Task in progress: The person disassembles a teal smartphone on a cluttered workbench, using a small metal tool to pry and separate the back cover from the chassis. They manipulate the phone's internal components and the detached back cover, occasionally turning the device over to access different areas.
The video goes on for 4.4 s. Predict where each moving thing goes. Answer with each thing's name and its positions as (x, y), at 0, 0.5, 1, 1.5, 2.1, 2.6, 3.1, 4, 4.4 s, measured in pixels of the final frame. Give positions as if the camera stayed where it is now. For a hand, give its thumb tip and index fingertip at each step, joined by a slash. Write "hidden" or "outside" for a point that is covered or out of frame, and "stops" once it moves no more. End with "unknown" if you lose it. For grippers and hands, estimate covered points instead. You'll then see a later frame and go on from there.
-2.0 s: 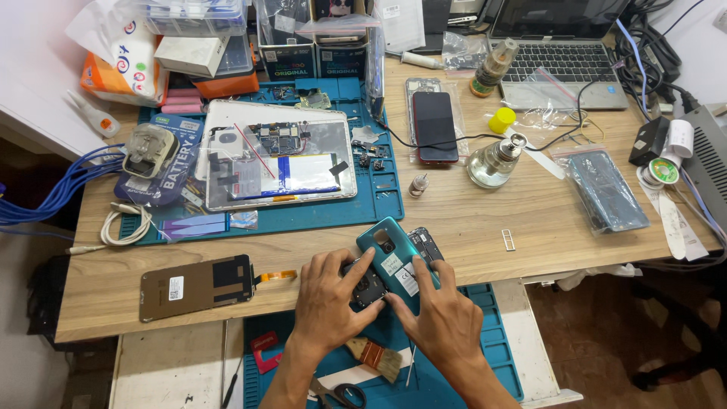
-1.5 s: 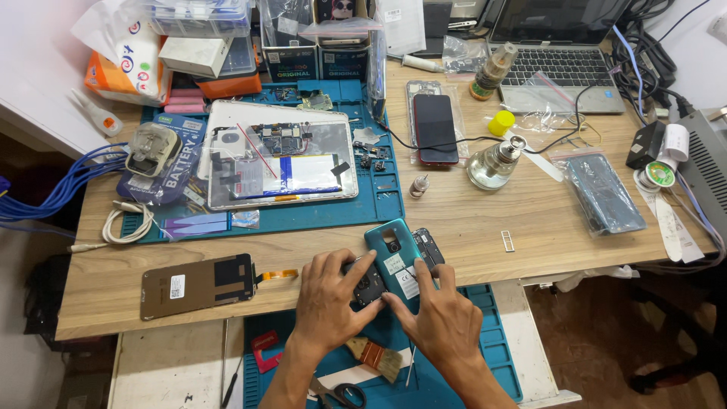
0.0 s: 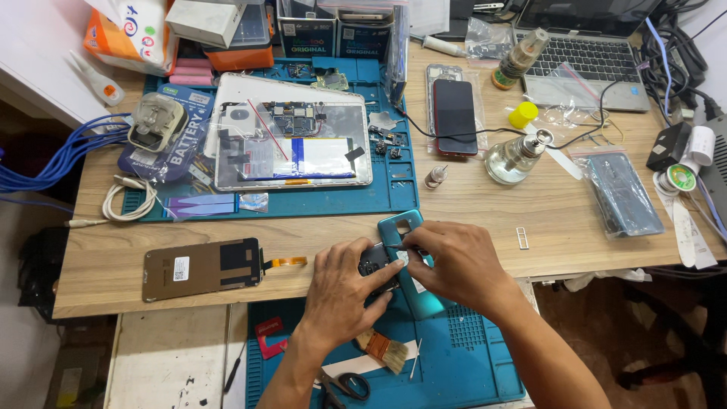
black phone chassis: (376, 266) (376, 264) (377, 265) (377, 266) (376, 266) (377, 266) (376, 264) (386, 277) (389, 278)
small metal screwdriver: (404, 249) hidden hidden hidden hidden (395, 242) (406, 237) (417, 275) (412, 268)
right hand: (411, 250)/(412, 247) (404, 253)/(406, 251) (383, 232)/(380, 230) (399, 235)/(366, 220) (384, 239)/(393, 228) (396, 248)/(381, 223) (402, 243)/(402, 232) (418, 278)/(426, 276) (414, 270)/(424, 270)

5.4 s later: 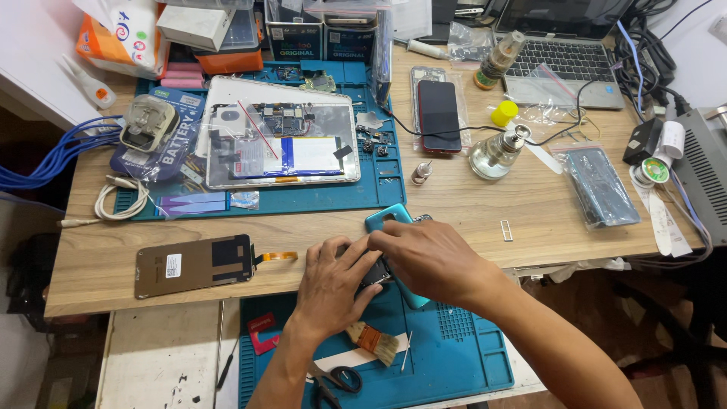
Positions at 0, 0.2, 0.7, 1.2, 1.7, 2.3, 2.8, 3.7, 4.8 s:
left hand: (380, 287)/(377, 253) (380, 287)/(381, 248) (380, 286)/(379, 249) (381, 284)/(382, 244) (379, 282)/(382, 248) (379, 282)/(381, 246) (378, 268)/(375, 246) (376, 261)/(367, 266) (375, 261)/(366, 266)
right hand: (391, 250)/(382, 249) (385, 249)/(392, 246) (392, 253)/(371, 241) (406, 262)/(375, 235) (389, 261)/(384, 233) (412, 262)/(414, 258) (409, 256)/(407, 251) (418, 271)/(419, 272) (415, 274)/(416, 275)

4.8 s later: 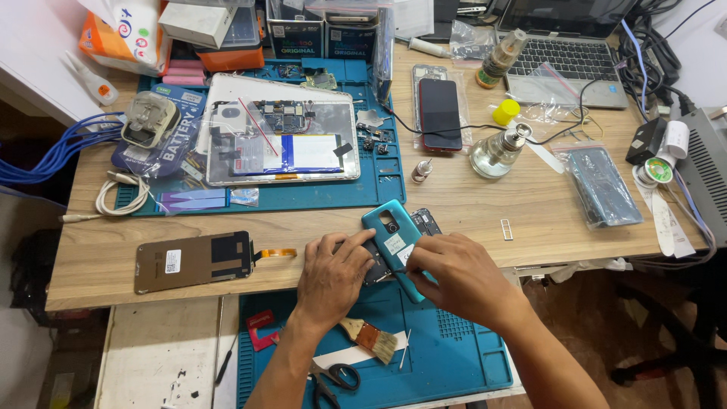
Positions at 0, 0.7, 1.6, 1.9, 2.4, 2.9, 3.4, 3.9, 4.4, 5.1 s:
black phone chassis: (378, 266) (377, 269) (377, 270) (377, 270) (378, 268) (378, 268) (375, 266) (371, 262) (366, 251) (359, 253)
small metal screwdriver: hidden hidden hidden hidden hidden (405, 272) (426, 255) (421, 255) (390, 262) hidden
left hand: (373, 258)/(365, 263) (373, 259)/(365, 264) (373, 259)/(366, 263) (372, 259)/(365, 264) (372, 259)/(366, 264) (373, 259)/(367, 264) (369, 258)/(364, 261) (374, 292)/(369, 288) (365, 280)/(358, 279) (366, 281)/(361, 277)
right hand: (414, 272)/(414, 273) (396, 288)/(391, 267) (404, 279)/(390, 263) (396, 274)/(394, 255) (404, 272)/(401, 261) (412, 272)/(411, 269) (420, 260)/(420, 257) (425, 266)/(429, 257) (393, 266)/(399, 262) (370, 249)/(368, 248)

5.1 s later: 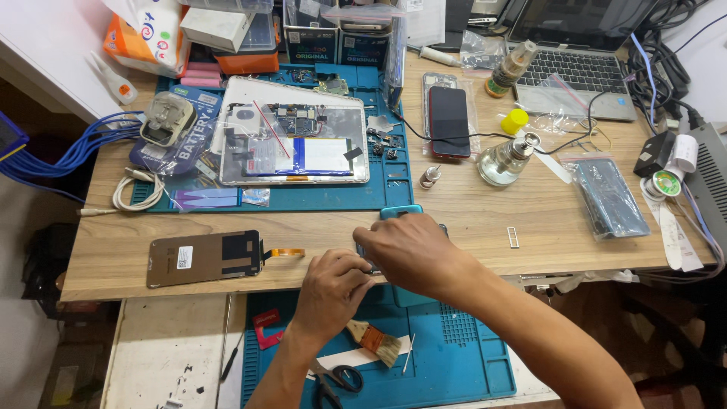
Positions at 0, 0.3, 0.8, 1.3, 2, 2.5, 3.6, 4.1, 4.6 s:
left hand: (373, 282)/(368, 279) (372, 281)/(368, 278) (331, 244)/(333, 244) (358, 272)/(367, 266) (357, 272)/(365, 267) (357, 271)/(366, 264) (340, 245)/(329, 258) (356, 261)/(349, 249) (374, 269)/(359, 257)
right hand: (379, 251)/(377, 250) (383, 249)/(369, 243) (379, 264)/(359, 231) (386, 253)/(371, 233) (386, 248)/(378, 238) (388, 257)/(374, 245) (390, 237)/(392, 236) (388, 240)/(388, 240) (381, 235)/(368, 223)

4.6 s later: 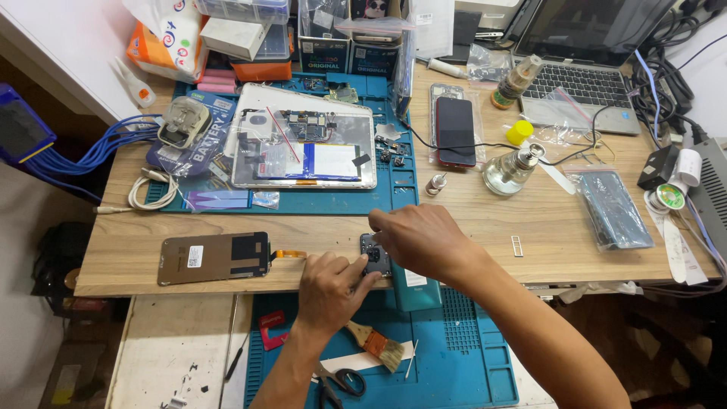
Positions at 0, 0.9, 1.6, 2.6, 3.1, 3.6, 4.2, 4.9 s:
small metal screwdriver: hidden hidden hidden (390, 238) (387, 241) hidden hidden (375, 239)
right hand: (389, 239)/(375, 227) (378, 246)/(371, 218) (381, 240)/(375, 215) (395, 243)/(383, 227) (389, 244)/(387, 240) (378, 236)/(375, 234) (376, 243)/(357, 217) (382, 244)/(356, 212)

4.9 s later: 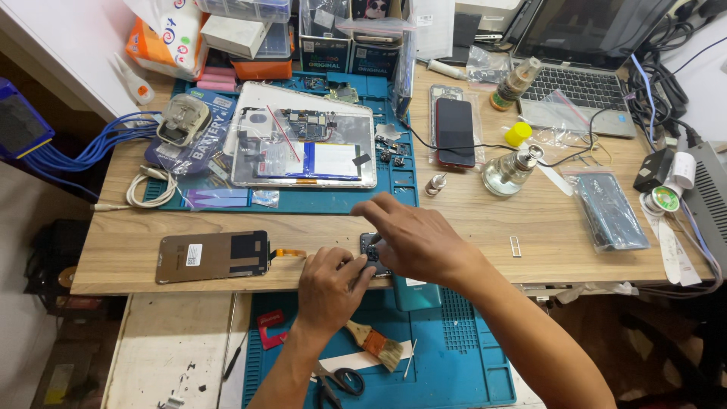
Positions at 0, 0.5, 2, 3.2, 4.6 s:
left hand: (372, 265)/(365, 260) (372, 265)/(366, 260) (349, 250)/(343, 255) (369, 264)/(357, 259) (370, 277)/(363, 259)
right hand: (384, 244)/(358, 211) (375, 246)/(365, 215) (386, 233)/(385, 229) (387, 234)/(384, 232) (379, 263)/(376, 268)

